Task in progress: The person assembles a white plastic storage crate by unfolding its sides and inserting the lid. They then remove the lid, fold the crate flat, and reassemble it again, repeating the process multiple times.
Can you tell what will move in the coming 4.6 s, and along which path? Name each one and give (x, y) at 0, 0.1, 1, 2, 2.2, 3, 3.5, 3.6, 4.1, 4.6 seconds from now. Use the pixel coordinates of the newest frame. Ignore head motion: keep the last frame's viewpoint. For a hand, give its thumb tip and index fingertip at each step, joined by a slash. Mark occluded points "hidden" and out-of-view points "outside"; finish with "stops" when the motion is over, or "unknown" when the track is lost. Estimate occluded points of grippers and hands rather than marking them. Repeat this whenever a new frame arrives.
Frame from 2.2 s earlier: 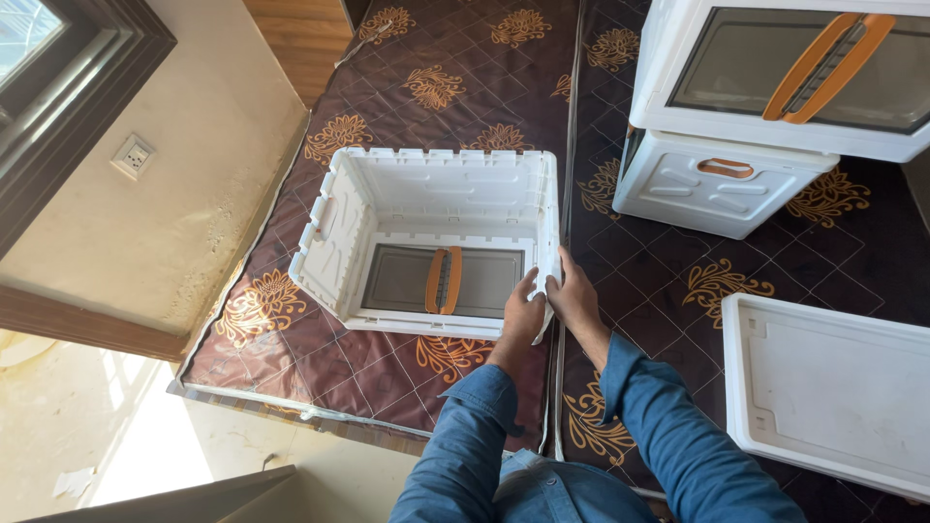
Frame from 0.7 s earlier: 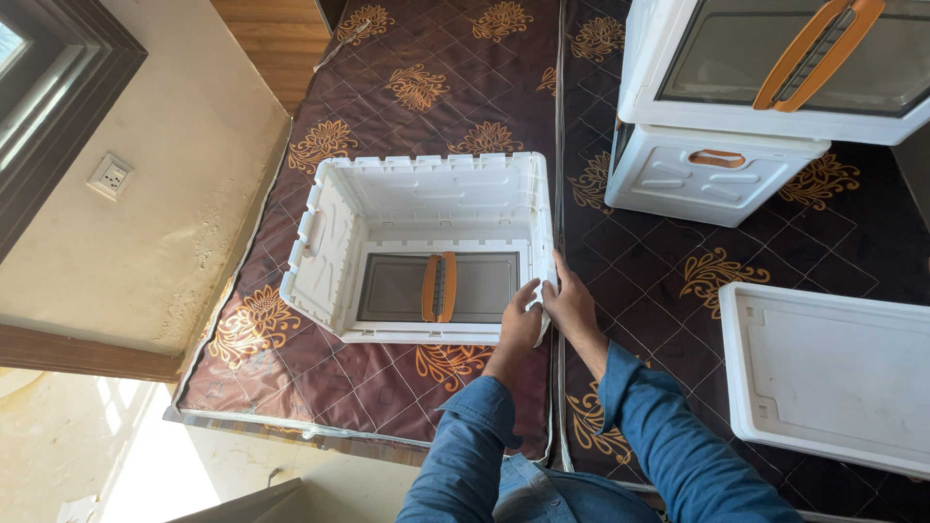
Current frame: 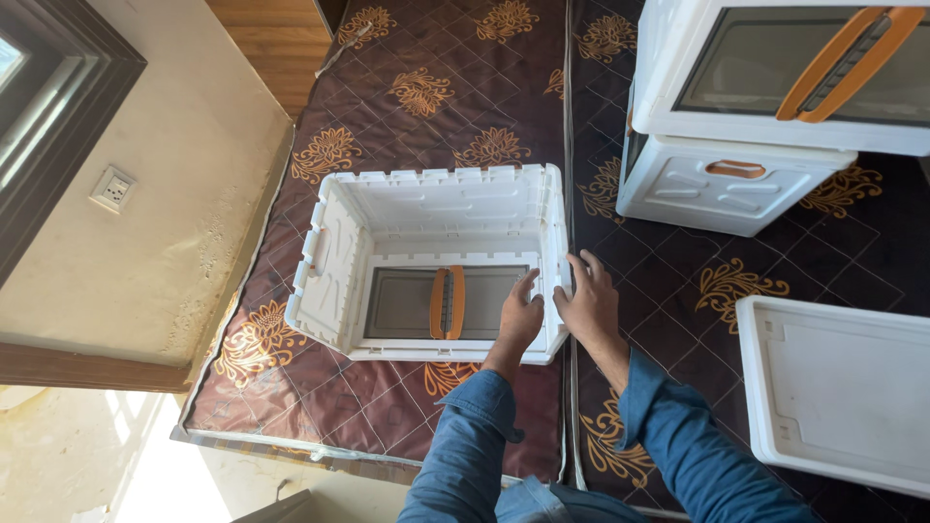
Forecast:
left hand: (537, 296)/(534, 267) (524, 284)/(521, 255) (495, 208)/(491, 169) (439, 208)/(444, 174) (442, 212)/(448, 174) (435, 231)/(449, 217) stops
right hand: (557, 288)/(569, 254) (550, 275)/(562, 242) (511, 210)/(512, 167) (500, 221)/(513, 178) (499, 219)/(514, 178) (498, 227)/(508, 187) (496, 228)/(507, 185) (495, 230)/(507, 185) (499, 225)/(510, 181) (501, 225)/(513, 183)

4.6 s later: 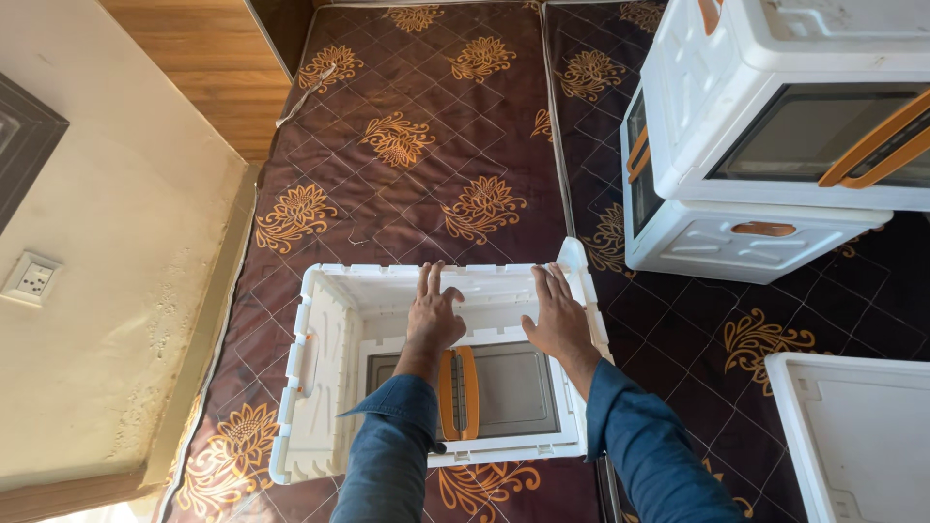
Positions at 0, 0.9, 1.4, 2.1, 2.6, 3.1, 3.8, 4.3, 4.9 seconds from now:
white folding plastic crate: (443, 360) (444, 364) (421, 364) (436, 360) (435, 371) (439, 365) (445, 363) (439, 378) (443, 416)
left hand: (449, 322)/(461, 304) (442, 332)/(456, 283) (439, 323)/(455, 282) (442, 338)/(454, 315) (445, 371)/(457, 350) (454, 408)/(462, 387) (463, 416)/(466, 390) (491, 410)/(487, 380) (568, 412)/(554, 377)
right hand: (525, 318)/(536, 269) (472, 322)/(473, 273) (465, 308)/(469, 273) (478, 310)/(473, 298) (485, 369)/(475, 353) (487, 411)/(478, 387) (486, 415)/(480, 391) (500, 415)/(499, 389) (606, 402)/(616, 371)

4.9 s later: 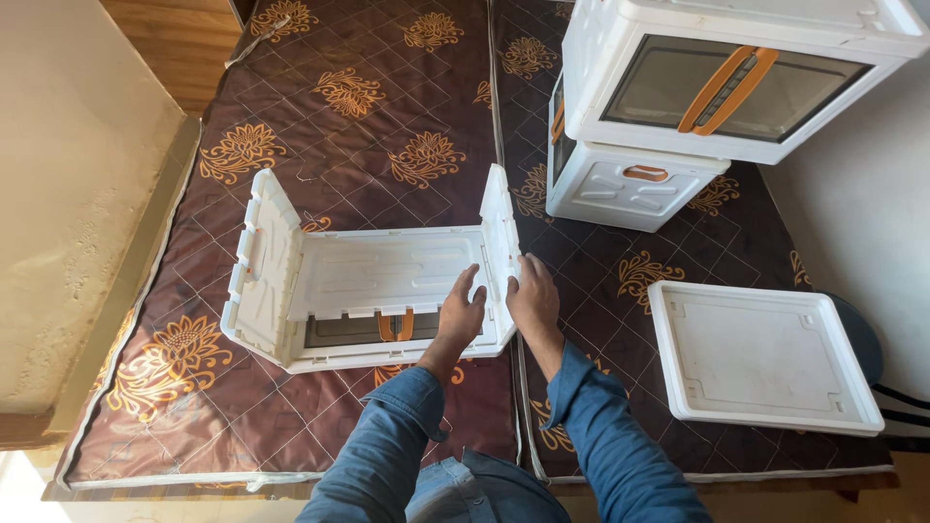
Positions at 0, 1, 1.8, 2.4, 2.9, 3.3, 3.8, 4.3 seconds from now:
white folding plastic crate: (381, 288) (365, 279) (367, 282) (362, 279) (376, 288) (382, 288) (380, 284) (382, 279)
left hand: (484, 289)/(475, 264) (424, 327)/(407, 310) (399, 338)/(388, 328) (413, 307)/(421, 323) (472, 288)/(475, 305) (485, 287)/(481, 291) (431, 294)/(425, 288) (395, 314)/(384, 314)
right hand: (513, 279)/(522, 254) (423, 322)/(418, 286) (406, 332)/(403, 297) (412, 325)/(418, 290) (475, 308)/(486, 276) (514, 298)/(521, 272) (503, 288)/(513, 266) (428, 323)/(427, 326)

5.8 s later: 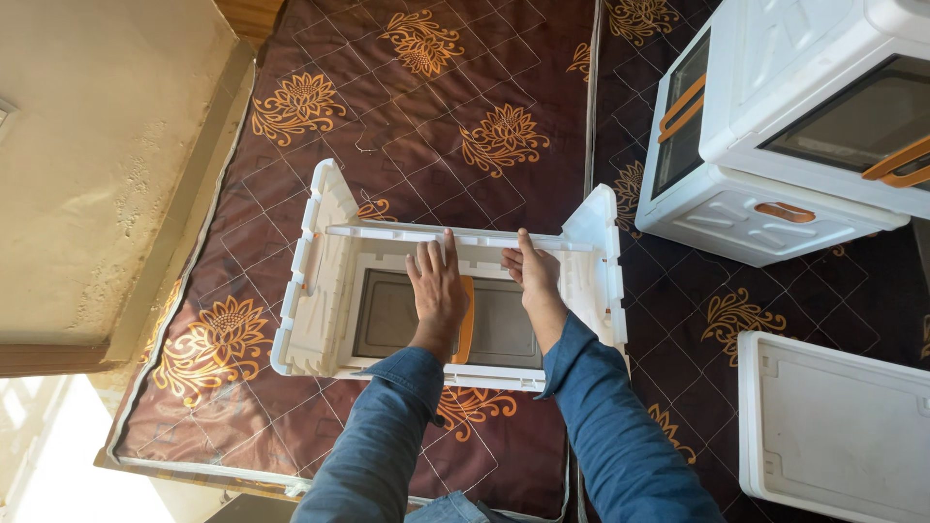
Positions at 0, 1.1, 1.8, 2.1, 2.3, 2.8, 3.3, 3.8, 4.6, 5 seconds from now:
white folding plastic crate: (453, 291) (455, 286) (454, 280) (455, 282) (453, 286) (456, 304) (478, 324) (481, 321) (467, 316) (476, 319)
left hand: (460, 279)/(446, 230) (452, 226)/(455, 175) (450, 244)/(454, 196) (460, 301)/(458, 266) (458, 320)/(455, 280) (455, 378)/(454, 332) (471, 428)/(470, 380) (475, 428)/(468, 376) (460, 402)/(462, 349) (470, 422)/(469, 372)
right hand: (521, 232)/(515, 247) (481, 274)/(489, 265) (490, 273)/(495, 262) (494, 291)/(502, 277) (495, 309)/(503, 295) (500, 367)/(510, 351) (529, 422)/(531, 394) (526, 422)/(529, 388) (513, 403)/(521, 364) (522, 422)/(528, 387)

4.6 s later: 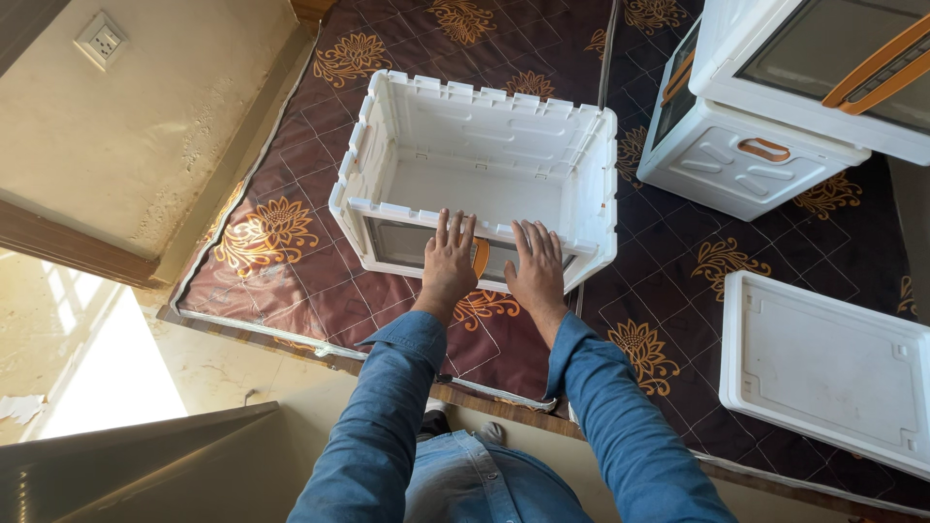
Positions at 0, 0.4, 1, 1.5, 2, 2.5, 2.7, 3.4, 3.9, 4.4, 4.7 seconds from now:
white folding plastic crate: (477, 185) (484, 183) (491, 177) (484, 184) (472, 175) (475, 180) (475, 184) (474, 189) (478, 197) stops
left hand: (465, 262)/(470, 214) (471, 277)/(474, 229) (474, 282)/(474, 238) (484, 256)/(473, 230) (488, 186)/(476, 190) (484, 145)/(482, 113) (482, 136)/(484, 96) (476, 160)/(480, 121) (474, 181)/(473, 143) (476, 195)/(468, 172) (475, 190)/(464, 171)
right hand: (508, 264)/(516, 223) (514, 277)/(521, 238) (515, 270)/(522, 245) (506, 256)/(521, 238) (513, 186)/(523, 199) (515, 143)/(531, 109) (518, 131)/(534, 99) (524, 139)/(530, 135) (521, 160)/(528, 152) (514, 190)/(526, 184) (526, 179)/(533, 184)

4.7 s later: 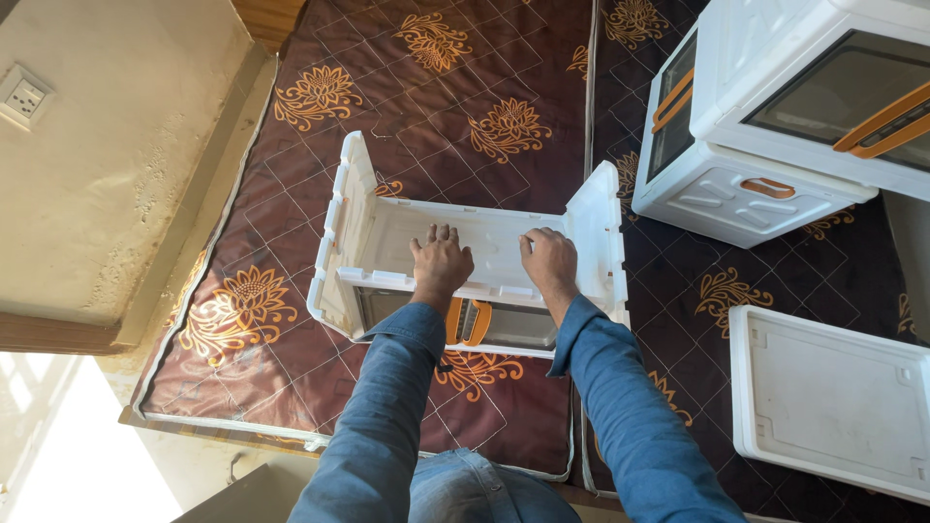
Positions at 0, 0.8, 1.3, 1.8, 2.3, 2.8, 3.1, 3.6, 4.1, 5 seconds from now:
white folding plastic crate: (469, 266) (467, 267) (468, 260) (466, 267) (464, 281) stops
left hand: (465, 250)/(451, 226) (462, 272)/(454, 258) (455, 267)/(452, 230) (456, 273)/(451, 240) (457, 305)/(444, 293) (456, 294)/(445, 292) (458, 284)/(447, 283) (458, 286)/(448, 286) (458, 286)/(447, 285) (460, 273)/(452, 286)
right hand: (521, 236)/(529, 241) (506, 271)/(511, 265) (494, 260)/(510, 233) (486, 260)/(501, 235) (484, 264)/(498, 245) (472, 263)/(482, 243) (460, 260)/(475, 244) (460, 256)/(474, 241) (459, 257)/(472, 242) (468, 246)/(474, 245)

